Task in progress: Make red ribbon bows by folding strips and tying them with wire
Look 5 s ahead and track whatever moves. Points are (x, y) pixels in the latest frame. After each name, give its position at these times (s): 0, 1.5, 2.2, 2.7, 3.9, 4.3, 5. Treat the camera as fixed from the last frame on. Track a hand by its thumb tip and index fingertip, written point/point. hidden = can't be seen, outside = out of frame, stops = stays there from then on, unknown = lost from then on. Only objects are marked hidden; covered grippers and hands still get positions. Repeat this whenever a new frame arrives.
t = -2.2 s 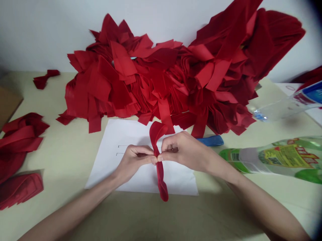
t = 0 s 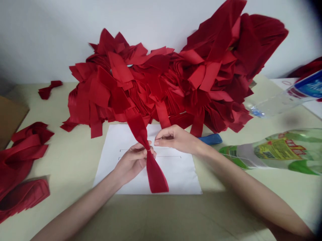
red ribbon bow: (148, 149) (152, 167) (161, 193) (147, 145) (161, 175) (148, 147) (151, 158)
thin silver wire: (152, 145) hidden hidden (150, 149) hidden (151, 148) (152, 157)
left hand: (149, 150)/(149, 144) (150, 164)/(145, 150) (161, 194)/(159, 175) (147, 143)/(132, 138) (160, 176)/(156, 161) (149, 148)/(144, 142) (150, 155)/(141, 144)
right hand: (154, 144)/(156, 147) (164, 168)/(160, 173) (157, 176)/(155, 181) (159, 152)/(160, 158) (157, 165)/(161, 174) (158, 148)/(159, 155) (166, 159)/(161, 164)

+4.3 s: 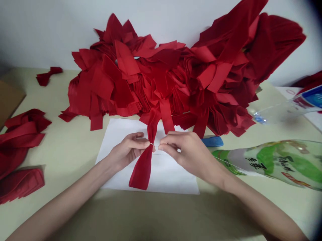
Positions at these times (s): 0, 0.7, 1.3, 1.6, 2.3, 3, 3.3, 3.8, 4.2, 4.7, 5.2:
red ribbon bow: (150, 145) (152, 156) (152, 144) (154, 149) (155, 145) (148, 141) stops
blue utility knife: (209, 142) (209, 142) (209, 142) (209, 142) (209, 142) (202, 139) (194, 136) (172, 149) (202, 170) (185, 170) (181, 169)
thin silver wire: (153, 145) (153, 154) (154, 143) (155, 148) (155, 145) (152, 143) stops
left hand: (152, 145)/(147, 138) (151, 153)/(143, 140) (152, 143)/(150, 138) (155, 148)/(157, 146) (158, 151)/(155, 148) (150, 140)/(150, 145) (150, 141)/(151, 143) (150, 142)/(150, 145) (152, 143)/(151, 146) (150, 141)/(151, 145) (150, 141)/(150, 145)
right hand: (161, 146)/(161, 153) (168, 158)/(162, 162) (159, 141)/(160, 148) (158, 145)/(152, 150) (154, 142)/(164, 147) (191, 140)/(177, 136) (191, 138)/(187, 137) (172, 152)/(168, 149) (175, 154)/(179, 153) (162, 154)/(172, 162) (160, 154)/(169, 160)

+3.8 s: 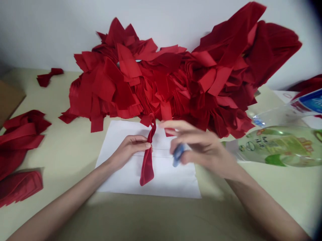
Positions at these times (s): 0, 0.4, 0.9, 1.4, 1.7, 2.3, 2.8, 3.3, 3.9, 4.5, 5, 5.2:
red ribbon bow: (149, 145) (150, 146) (149, 145) (148, 144) (150, 146) (151, 145) (158, 153) (157, 149) stops
blue utility knife: (178, 154) (205, 174) (187, 174) (183, 173) (180, 171) (193, 158) (190, 159) stops
thin silver wire: (151, 145) (153, 146) (153, 148) (152, 146) (153, 147) (153, 145) (158, 153) (158, 148) (157, 146) (158, 148) stops
left hand: (152, 145)/(152, 148) (153, 146)/(152, 149) (152, 144)/(152, 148) (151, 143)/(151, 148) (154, 145)/(152, 149) (153, 145)/(154, 149) (160, 153)/(161, 156) (158, 149)/(161, 150) (157, 146)/(159, 152) (161, 152)/(160, 153) (158, 152)/(156, 147) (158, 152)/(157, 145)
right hand: (175, 156)/(171, 153) (177, 158)/(182, 157) (163, 158)/(173, 165) (162, 157)/(170, 163) (161, 153)/(167, 161) (176, 138)/(178, 135) (160, 151)/(162, 156) (163, 145)/(163, 149) (161, 142)/(161, 145) (162, 142)/(161, 145) (159, 143)/(159, 147) (159, 144)/(159, 147)

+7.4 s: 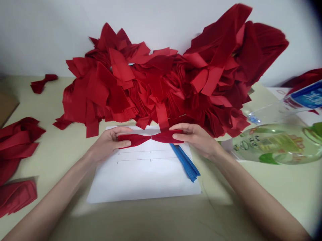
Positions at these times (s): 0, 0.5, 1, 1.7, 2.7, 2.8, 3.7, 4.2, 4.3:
red ribbon bow: (151, 138) (148, 141) (147, 148) (148, 154) (141, 153) (144, 153) (151, 155) stops
thin silver wire: (151, 138) (148, 141) (147, 148) (148, 154) (141, 153) (144, 153) (151, 155) stops
left hand: (132, 142)/(133, 132) (124, 141)/(128, 136) (119, 147)/(123, 136) (120, 154)/(123, 140) (115, 147)/(118, 143) (117, 146)/(120, 143) (122, 159)/(122, 150) stops
right hand: (173, 136)/(170, 130) (173, 133)/(171, 132) (179, 135)/(172, 137) (177, 151)/(177, 145) (183, 148)/(179, 142) (176, 152)/(172, 144) (179, 148)/(179, 143) stops

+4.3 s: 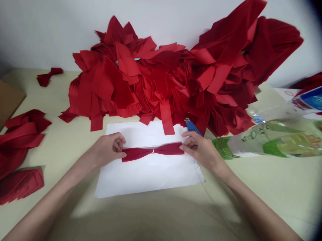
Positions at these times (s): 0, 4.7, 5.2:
red ribbon bow: (153, 151) outside outside
right hand: (182, 145)/(183, 139) (239, 164)/(230, 162) unknown

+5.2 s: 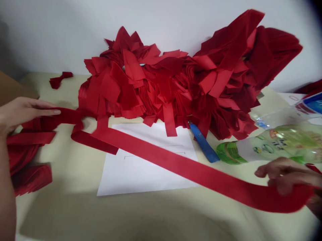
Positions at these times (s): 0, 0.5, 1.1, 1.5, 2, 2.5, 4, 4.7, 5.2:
red ribbon strip: hidden hidden (172, 170) (170, 167) (169, 166) (168, 166) (153, 150) (152, 154) (144, 164)

